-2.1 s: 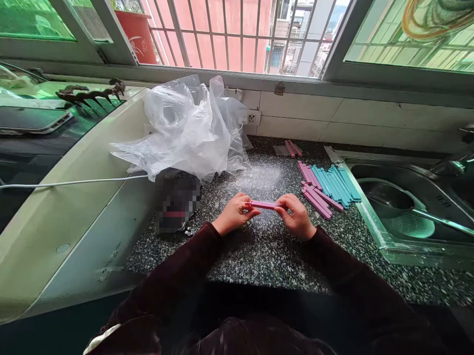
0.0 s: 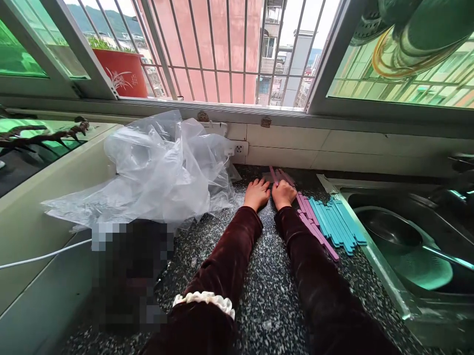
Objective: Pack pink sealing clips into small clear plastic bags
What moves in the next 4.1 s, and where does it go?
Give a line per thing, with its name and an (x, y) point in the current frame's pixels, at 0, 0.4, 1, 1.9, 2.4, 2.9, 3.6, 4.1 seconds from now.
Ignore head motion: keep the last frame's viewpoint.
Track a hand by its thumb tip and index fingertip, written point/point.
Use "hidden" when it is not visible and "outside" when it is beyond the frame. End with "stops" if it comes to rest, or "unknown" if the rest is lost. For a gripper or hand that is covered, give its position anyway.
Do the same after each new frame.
pink sealing clip with small clear bag: (274, 176) (270, 178) (272, 185) stops
small clear plastic bag: hidden hidden (224, 210) (255, 248) (259, 268) (259, 266) (258, 258) (246, 262)
left hand: (269, 190)/(270, 182) (262, 197)/(262, 187) (223, 232)/(224, 214) (246, 262)/(246, 249) (256, 284)/(254, 282) (249, 279)/(247, 280) (237, 268)/(239, 270) (218, 246)/(226, 248)
right hand: (275, 184)/(279, 184) (269, 186)/(270, 184) (228, 198)/(228, 201) (264, 243)/(268, 244) (268, 266)/(272, 266) (270, 266)/(274, 266) (278, 258)/(281, 261) (269, 275)/(271, 277)

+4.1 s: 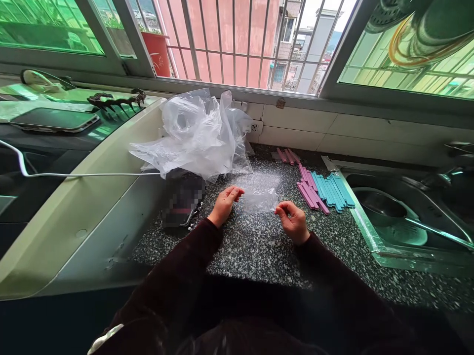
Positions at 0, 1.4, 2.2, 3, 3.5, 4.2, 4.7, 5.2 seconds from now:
small clear plastic bag: (259, 201) (258, 213) (259, 213) (258, 210) (265, 209) (261, 207) (262, 218) (258, 223)
left hand: (240, 188)/(243, 195) (249, 198)/(244, 204) (248, 197)/(244, 202) (247, 194)/(243, 200) (254, 205)/(248, 208) (254, 202)/(250, 206) (256, 218)/(252, 219) (257, 209)/(251, 213)

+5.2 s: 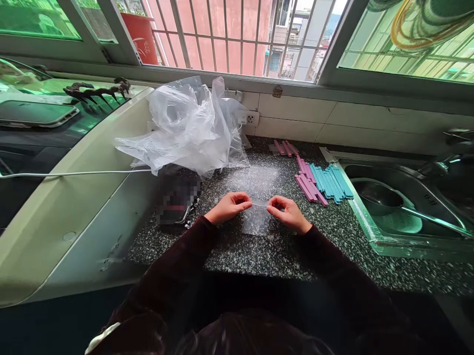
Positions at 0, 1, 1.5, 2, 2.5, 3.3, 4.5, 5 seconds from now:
small clear plastic bag: (256, 218) (256, 219) (255, 219) (255, 220) (256, 209) (252, 200) (247, 209) (248, 211)
pink sealing clip: (301, 165) (301, 165) (301, 165) (301, 165) (301, 165) (298, 161) (274, 184) (257, 197)
left hand: (255, 204)/(249, 208) (254, 205)/(250, 208) (256, 207)/(253, 209) (258, 207)/(254, 208) (252, 200)/(249, 205) stops
right hand: (266, 207)/(270, 211) (265, 206)/(267, 211) (264, 206)/(266, 211) (262, 207)/(265, 211) (287, 175)/(285, 178) (300, 165)/(305, 165) (279, 192)/(282, 195) (265, 204)/(268, 206)

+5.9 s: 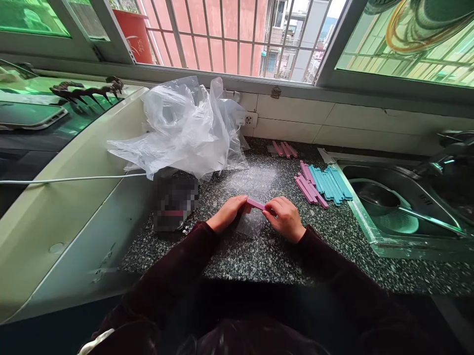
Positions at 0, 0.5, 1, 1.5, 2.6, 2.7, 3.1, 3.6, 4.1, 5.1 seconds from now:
small clear plastic bag: (250, 221) (254, 222) (256, 223) (256, 224) (254, 222) (254, 222) (253, 222) (250, 218) (248, 216) (244, 212)
pink sealing clip: (256, 205) (256, 204) (257, 203) (257, 203) (258, 202) (258, 201) (262, 201) (266, 202) (273, 201) (273, 196)
left hand: (248, 196)/(248, 211) (248, 194)/(251, 209) (248, 194)/(251, 212) (248, 194)/(255, 210) (247, 193)/(252, 208) (247, 193)/(253, 207) (246, 191)/(250, 205) (243, 189)/(246, 200) (239, 186)/(243, 198) (234, 182)/(238, 193)
right hand: (263, 209)/(265, 210) (264, 208)/(263, 207) (265, 208)/(263, 207) (266, 208)/(262, 207) (268, 206)/(266, 204) (268, 206)/(266, 203) (273, 204)/(272, 201) (280, 201)/(279, 199) (284, 199)/(283, 197) (288, 198)/(288, 193)

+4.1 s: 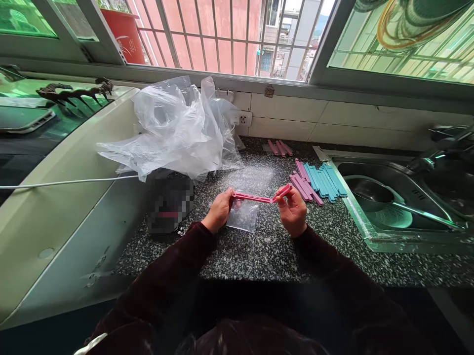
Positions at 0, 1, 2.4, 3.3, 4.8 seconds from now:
left hand: (234, 186)/(237, 198) (228, 182)/(233, 192) (229, 184)/(230, 195) (240, 190)/(237, 196) (244, 195)/(244, 200)
right hand: (278, 198)/(278, 195) (282, 196)/(282, 192) (263, 207)/(269, 196) (264, 204)/(265, 203) (263, 203)/(265, 202)

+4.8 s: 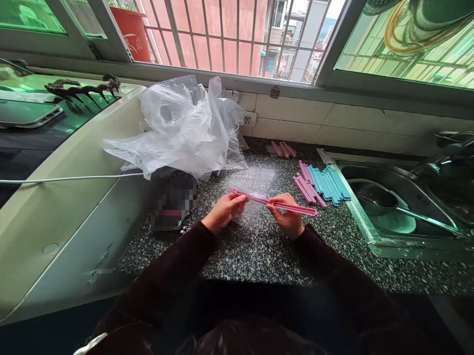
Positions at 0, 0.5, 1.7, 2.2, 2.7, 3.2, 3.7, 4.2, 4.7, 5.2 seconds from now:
small clear plastic bag: (247, 210) (248, 210) (252, 203) (253, 202) (255, 204) (255, 203) (254, 206) (255, 209) (255, 212) (254, 214)
pink sealing clip: (270, 202) (268, 202) (260, 200) (254, 198) (252, 198) (252, 197) (253, 199) (255, 203) stops

